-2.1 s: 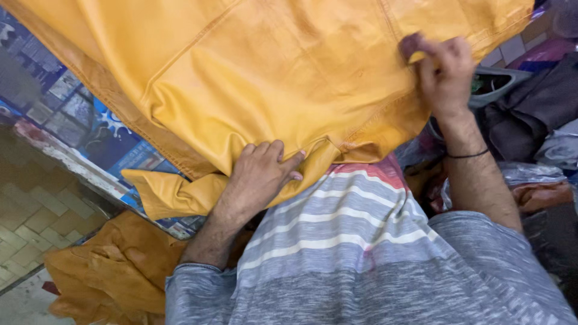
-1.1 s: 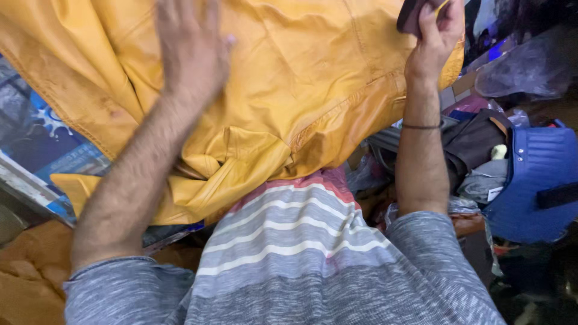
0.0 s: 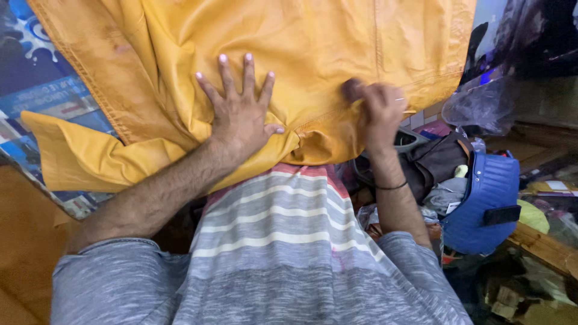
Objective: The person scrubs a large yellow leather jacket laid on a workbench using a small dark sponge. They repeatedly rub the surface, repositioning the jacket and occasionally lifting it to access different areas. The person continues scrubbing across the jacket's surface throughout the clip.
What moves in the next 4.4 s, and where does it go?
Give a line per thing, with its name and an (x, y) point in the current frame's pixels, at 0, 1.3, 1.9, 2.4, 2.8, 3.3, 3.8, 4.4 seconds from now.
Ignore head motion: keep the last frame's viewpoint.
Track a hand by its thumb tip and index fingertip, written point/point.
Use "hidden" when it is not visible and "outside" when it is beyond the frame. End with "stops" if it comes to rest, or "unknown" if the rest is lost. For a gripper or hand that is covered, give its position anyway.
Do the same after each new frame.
yellow leather jacket: (275, 50) outside outside outside outside outside outside outside
small dark sponge: (351, 89) (276, 26) (244, 34) (231, 79) (262, 90) outside outside (322, 25)
left hand: (283, 131)/(272, 78) (223, 81)/(193, 82) (208, 109)/(183, 79) (217, 107)/(176, 84) (213, 108)/(171, 85) (292, 122)/(280, 98) (291, 119)/(282, 100) (311, 124)/(291, 95)
right hand: (373, 96)/(368, 82) (282, 29)/(279, 6) (255, 42)/(241, 26) (233, 75)/(218, 79) (272, 77)/(256, 80) outside outside (323, 33)/(320, 20)

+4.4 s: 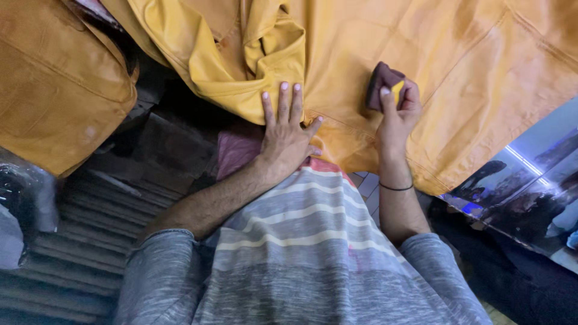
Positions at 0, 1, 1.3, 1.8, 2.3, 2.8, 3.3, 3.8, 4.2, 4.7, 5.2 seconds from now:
yellow leather jacket: (388, 45) outside outside outside outside outside outside outside outside outside (423, 10)
small dark sponge: (384, 86) (350, 87) (394, 120) (387, 107) (447, 105) (422, 99) (408, 82) (401, 95) (415, 126) (539, 221) (525, 229)
left hand: (321, 151)/(322, 117) (306, 128)/(307, 100) (321, 87)/(329, 67) (301, 7)/outside outside outside (351, 59)/(360, 32) (349, 32)/(352, 24) (336, 24)/(336, 17) (310, 27)/(308, 18) (303, 39)/(301, 29)
right hand: (381, 92)/(385, 81) (351, 100)/(355, 85) (393, 124)/(403, 115) (387, 114)/(394, 105) (446, 108)/(447, 109) (424, 103)/(434, 95) (407, 89)/(414, 80) (400, 101)/(408, 94) (415, 132)/(423, 120) (540, 227)/(551, 224) (536, 227)/(548, 227)

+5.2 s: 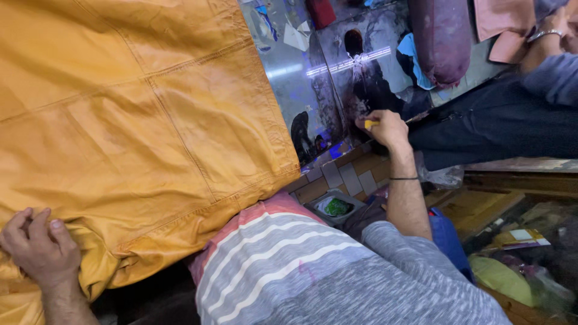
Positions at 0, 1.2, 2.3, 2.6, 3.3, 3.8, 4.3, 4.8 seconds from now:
yellow leather jacket: (117, 113) (119, 111) (138, 120) (152, 119) (154, 117) (165, 120) (168, 119) (163, 116)
small dark sponge: (365, 124) (245, 134) (238, 138) (243, 133) (115, 170) (114, 181) (108, 163) (109, 165)
left hand: (53, 224)/(47, 219) (69, 224)/(52, 221) outside (112, 230)/(94, 220) (93, 278)/(83, 276) (101, 260)/(57, 261) (79, 269)/(78, 263) (79, 262)/(76, 264)
right hand: (366, 117)/(371, 109) (251, 130)/(251, 126) (243, 134)/(242, 125) (247, 131)/(246, 124) (118, 164)/(107, 153) (115, 181)/(102, 171) (115, 159)/(105, 147) (111, 163)/(103, 151)

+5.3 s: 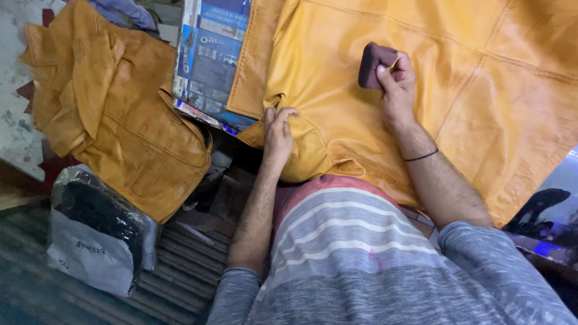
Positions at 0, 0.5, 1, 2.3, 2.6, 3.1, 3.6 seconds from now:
yellow leather jacket: (424, 63) (420, 71) (419, 75) (424, 90) (424, 89) (422, 89) (397, 63)
small dark sponge: (376, 66) (336, 96) (307, 112) (328, 137) (335, 149) (353, 108) (431, 115)
left hand: (286, 117)/(290, 107) (307, 129)/(288, 95) (305, 133)/(284, 94) (334, 161)/(304, 118) (334, 163)/(305, 119) (338, 163)/(319, 125) (334, 172)/(338, 165)
right hand: (379, 66)/(382, 51) (341, 107)/(336, 96) (324, 103)/(317, 92) (342, 136)/(333, 128) (344, 145)/(332, 142) (367, 115)/(361, 104) (428, 118)/(434, 108)

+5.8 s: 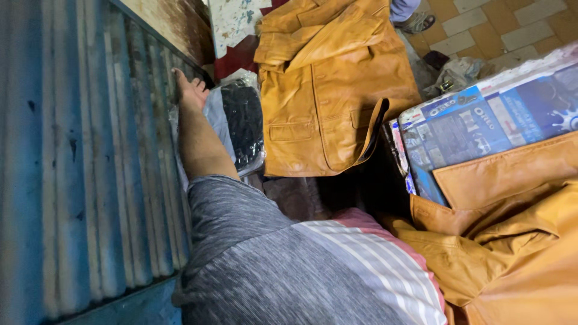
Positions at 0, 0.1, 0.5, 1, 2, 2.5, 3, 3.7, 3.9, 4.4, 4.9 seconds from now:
yellow leather jacket: (515, 262) (515, 262) (515, 262) outside outside outside outside outside outside outside outside
small dark sponge: hidden hidden outside outside (501, 268) (528, 277) (524, 259) (531, 298) (545, 296) outside outside
left hand: (166, 59)/(186, 70) (165, 59)/(184, 69) (312, 71)/(305, 48) (528, 234)/(556, 202) (509, 215)/(544, 209) (489, 269)/(560, 250) (485, 268)/(557, 245) (500, 283)/outside (497, 284)/outside (498, 284)/outside (502, 285)/outside

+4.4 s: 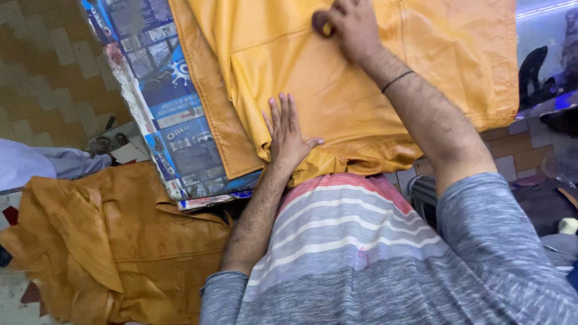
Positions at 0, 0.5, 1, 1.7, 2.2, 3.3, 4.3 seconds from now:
yellow leather jacket: (348, 54) (342, 57) (345, 59) (340, 41) (336, 37) (321, 64) (335, 63)
small dark sponge: (322, 23) (359, 54) (392, 81) (369, 56) (356, 36) (442, 104) (401, 65)
left hand: (323, 145)/(288, 99) (323, 142)/(293, 99) (334, 146)/(312, 94) (333, 145)/(310, 94) (332, 145)/(308, 93) (334, 138)/(317, 93) (253, 159)/(232, 149)

